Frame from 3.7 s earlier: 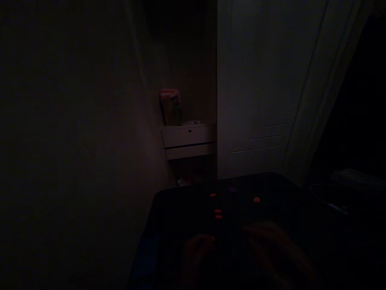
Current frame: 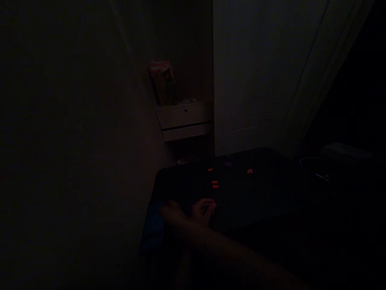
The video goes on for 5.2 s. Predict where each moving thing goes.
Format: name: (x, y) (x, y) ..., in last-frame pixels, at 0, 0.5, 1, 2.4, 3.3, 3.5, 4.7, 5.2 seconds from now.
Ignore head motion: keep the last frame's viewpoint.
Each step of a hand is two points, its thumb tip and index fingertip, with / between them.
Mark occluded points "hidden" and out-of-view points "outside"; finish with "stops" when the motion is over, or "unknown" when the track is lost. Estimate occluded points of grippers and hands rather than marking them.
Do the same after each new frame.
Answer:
small orange clay roll: hidden hidden (215, 201) (214, 199) (213, 173) stops

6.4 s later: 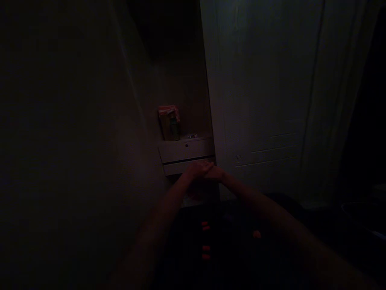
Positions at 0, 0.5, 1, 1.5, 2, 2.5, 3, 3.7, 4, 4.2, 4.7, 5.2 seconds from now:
left hand: (206, 174)/(213, 165) (209, 172)/(215, 162) (191, 185)/(195, 181) (198, 233)/(201, 233) (201, 230)/(201, 231) (201, 230)/(202, 233) (200, 232)/(202, 233) (200, 233)/(205, 234) (200, 234)/(205, 232) (200, 234)/(204, 230) (199, 233)/(204, 234) (196, 232)/(202, 230)

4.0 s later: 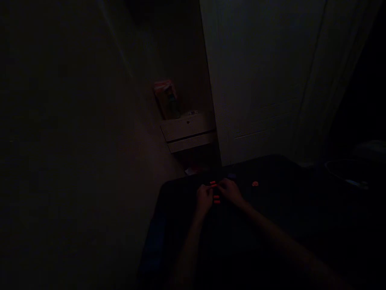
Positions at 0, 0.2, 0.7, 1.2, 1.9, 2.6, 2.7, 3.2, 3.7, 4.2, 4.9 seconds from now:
left hand: (210, 189)/(214, 187) (210, 189)/(212, 187) (209, 188)/(213, 189) (207, 188)/(211, 187) (211, 196)/(214, 194) stops
right hand: (218, 185)/(217, 186) (218, 185)/(217, 186) (219, 185)/(216, 186) (219, 185)/(216, 186) (216, 197)/(217, 196) (215, 193)/(213, 191) (215, 193)/(212, 192) (213, 196)/(211, 193) (214, 198)/(211, 196) (213, 196)/(210, 195) (214, 194)/(212, 192)

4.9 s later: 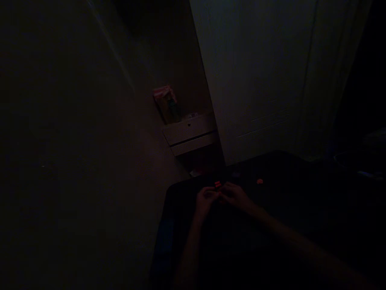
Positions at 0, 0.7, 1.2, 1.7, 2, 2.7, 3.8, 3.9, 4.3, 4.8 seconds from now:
orange clay lump: (260, 181) (260, 181) (260, 181) (260, 181) (260, 181) (260, 181) (215, 210) (216, 210) (214, 213) (217, 210)
left hand: (220, 194)/(216, 189) (215, 195)/(217, 193) (216, 194)/(218, 194) (214, 193)/(217, 193) (214, 193)/(217, 193) (214, 193)/(216, 194) (218, 210)/(221, 209) (216, 210)/(221, 212) (214, 210)/(218, 218) (217, 208)/(219, 212)
right hand: (219, 194)/(218, 193) (222, 191)/(219, 189) (221, 190)/(219, 188) (223, 201)/(220, 200) (223, 196)/(220, 194) (238, 183)/(235, 182) (220, 208)/(217, 209) (218, 211)/(214, 209) (216, 215)/(212, 215) (219, 209)/(217, 211)

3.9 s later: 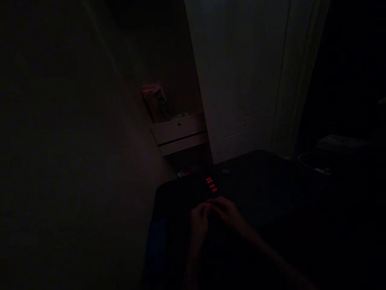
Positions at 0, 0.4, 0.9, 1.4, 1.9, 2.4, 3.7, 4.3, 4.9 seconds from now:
right hand: (210, 205)/(206, 204) (209, 209)/(205, 209) (211, 203)/(208, 205) (211, 202)/(209, 208) (210, 202)/(207, 204) (210, 202)/(207, 202) (212, 203)/(210, 209) (211, 203)/(209, 204) (213, 203)/(213, 209)

